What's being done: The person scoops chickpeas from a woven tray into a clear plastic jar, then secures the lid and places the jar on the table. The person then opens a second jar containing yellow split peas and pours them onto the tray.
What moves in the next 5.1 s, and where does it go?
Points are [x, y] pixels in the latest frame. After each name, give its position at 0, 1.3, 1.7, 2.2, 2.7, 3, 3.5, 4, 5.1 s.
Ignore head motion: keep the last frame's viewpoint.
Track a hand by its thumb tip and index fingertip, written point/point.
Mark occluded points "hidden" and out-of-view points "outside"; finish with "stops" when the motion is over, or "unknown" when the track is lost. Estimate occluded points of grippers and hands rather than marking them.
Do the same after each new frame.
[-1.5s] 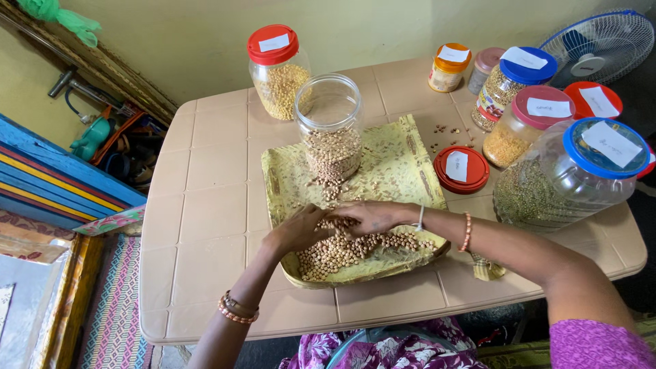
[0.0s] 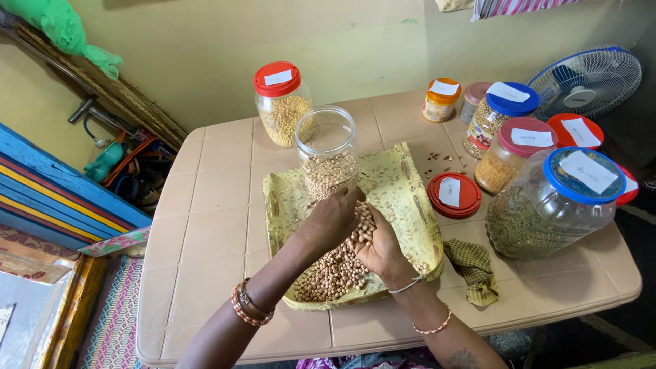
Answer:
pile of chickpeas: [359, 228] [336, 257] [336, 257] [336, 257] [339, 257] [339, 263] [343, 264] [336, 261] [342, 242]
left hand: [353, 215]/[358, 199] [305, 223]/[305, 218] [315, 211]/[298, 190] [337, 224]/[315, 193] [322, 220]/[321, 206] [323, 219]/[332, 215] [294, 272]/[306, 267] [310, 271]/[326, 275] [298, 278]/[297, 221]
right hand: [370, 204]/[357, 202] [313, 93]/[308, 101] [373, 119]/[366, 121] [358, 198]/[359, 173] [379, 212]/[358, 194] [368, 224]/[346, 216] [409, 242]/[394, 251] [375, 265]/[356, 272] [403, 272]/[390, 225]

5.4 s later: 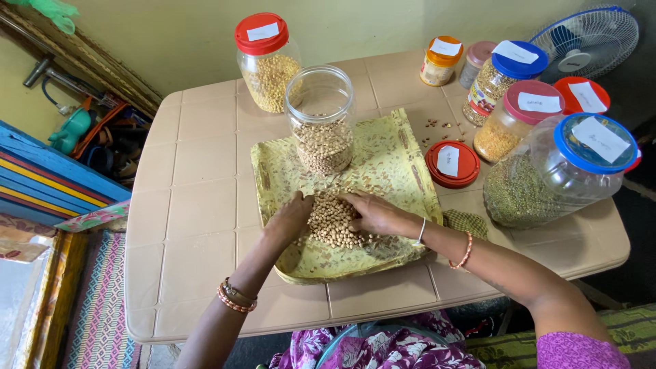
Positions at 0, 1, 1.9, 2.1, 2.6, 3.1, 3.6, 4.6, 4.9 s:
pile of chickpeas: [332, 220] [334, 220] [328, 208] [340, 194] [372, 193] [393, 144] [336, 82] [334, 220] [334, 217]
left hand: [308, 227]/[310, 206] [308, 239]/[301, 191] [324, 226]/[312, 199] [327, 207]/[323, 179] [360, 174]/[364, 164] [323, 197]/[324, 191] [308, 212]/[311, 204] [317, 177]/[327, 166] [307, 173]/[324, 160]
right hand: [353, 228]/[342, 197] [380, 237]/[365, 185] [326, 215]/[320, 207] [355, 171]/[335, 183] [382, 171]/[370, 169] [402, 123]/[392, 120] [337, 31]/[327, 41] [360, 168]/[355, 148] [346, 191]/[348, 162]

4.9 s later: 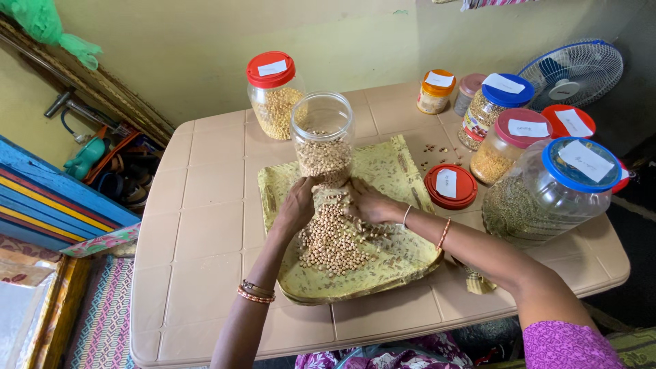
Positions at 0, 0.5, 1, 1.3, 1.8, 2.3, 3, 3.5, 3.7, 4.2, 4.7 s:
pile of chickpeas: [332, 236] [332, 242] [333, 252] [335, 242] [336, 248] [335, 247] [327, 245] [341, 225] [359, 217] [374, 203] [326, 100]
left hand: [305, 194]/[321, 181] [307, 212]/[320, 206] [324, 226]/[330, 216] [318, 225]/[312, 202] [332, 222]/[329, 198] [312, 273]/[303, 216] [322, 267]/[314, 235] [339, 226]/[332, 209] [351, 203]/[359, 188] [332, 223]/[330, 213] [320, 268]/[323, 262]
right hand: [343, 211]/[345, 183] [352, 217]/[325, 210] [357, 232]/[341, 216] [359, 234]/[352, 204] [348, 221]/[348, 194] [386, 259]/[375, 209] [338, 247]/[326, 221] [345, 215]/[333, 214] [366, 194]/[349, 196] [384, 187]/[371, 184] [336, 68]/[321, 75]

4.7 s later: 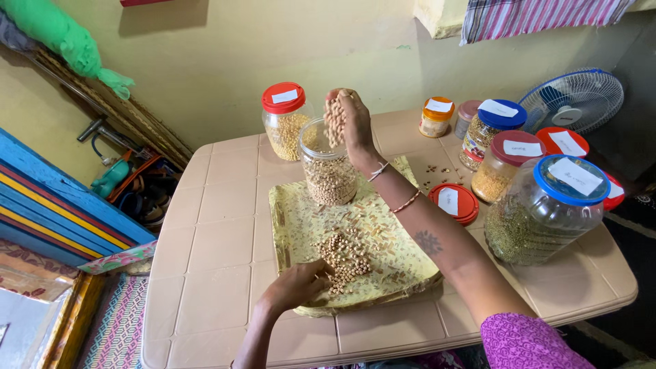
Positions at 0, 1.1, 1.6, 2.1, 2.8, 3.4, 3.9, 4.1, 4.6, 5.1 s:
pile of chickpeas: [335, 120] [337, 262] [337, 256] [338, 261] [338, 264] [323, 274] [319, 286] [321, 287] [313, 229] [304, 123]
left hand: [326, 279]/[329, 274] [315, 221]/[319, 206] [318, 219]/[332, 207] [319, 282]/[312, 242] [280, 228]/[272, 214] [282, 206]/[271, 192] stops
right hand: [344, 93]/[331, 99] [346, 230]/[347, 202] [344, 233]/[336, 210] [387, 260]/[372, 223] [373, 293]/[346, 240] [322, 299]/[298, 253] [316, 306]/[315, 296] [316, 298]/[318, 288] [300, 232]/[314, 229] [292, 123]/[305, 120]

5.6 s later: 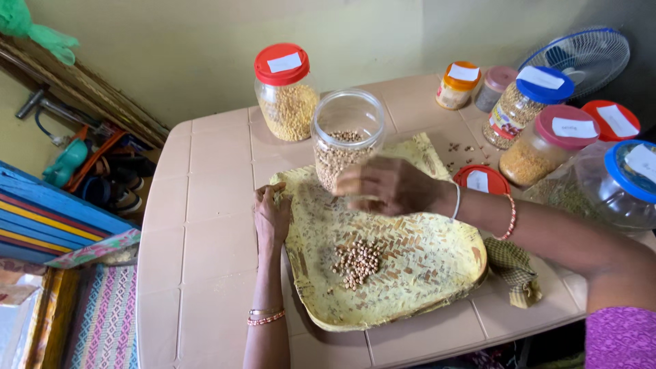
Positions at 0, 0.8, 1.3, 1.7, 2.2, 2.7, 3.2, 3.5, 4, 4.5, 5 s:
open clear plastic jar: [346, 141] [346, 141] [346, 141] [346, 141] [346, 141] [346, 141] [323, 159] [314, 152] stops
pile of chickpeas: [358, 262] [353, 278] [338, 278] [349, 257] [335, 194] [336, 125] [361, 243] [361, 243] [361, 243] [358, 249] [352, 256]
right hand: [354, 208]/[343, 194] [366, 307]/[322, 271] [344, 294]/[339, 287] [336, 258]/[350, 249] [327, 200]/[348, 192] [311, 117]/[326, 107] [325, 190]/[340, 179] [323, 153]/[319, 138] [356, 217]/[346, 187] [351, 243]/[338, 204] [340, 273]/[319, 245]

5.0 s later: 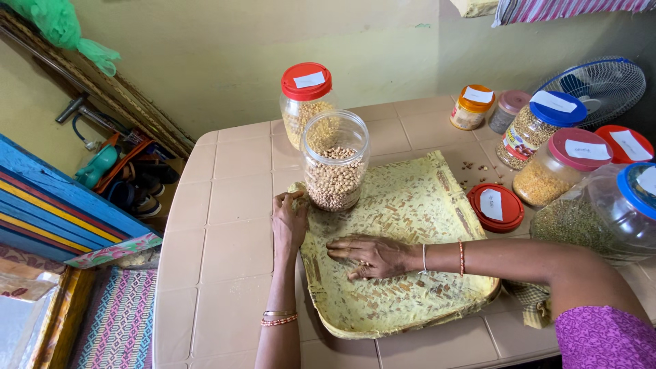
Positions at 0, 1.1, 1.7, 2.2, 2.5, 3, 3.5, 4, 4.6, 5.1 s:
pile of chickpeas: [363, 263] [367, 228] [394, 112] [321, 132] [380, 223] [374, 226] [366, 260] [376, 235] [385, 234] [386, 237]
right hand: [350, 281]/[331, 253] [356, 225]/[371, 222] [380, 105]/[402, 125] [305, 131]/[311, 128] [379, 151]/[378, 145] [382, 247]/[371, 213] [371, 277]/[357, 257] [380, 241]/[374, 234] [400, 239]/[381, 240] [393, 244]/[387, 240]

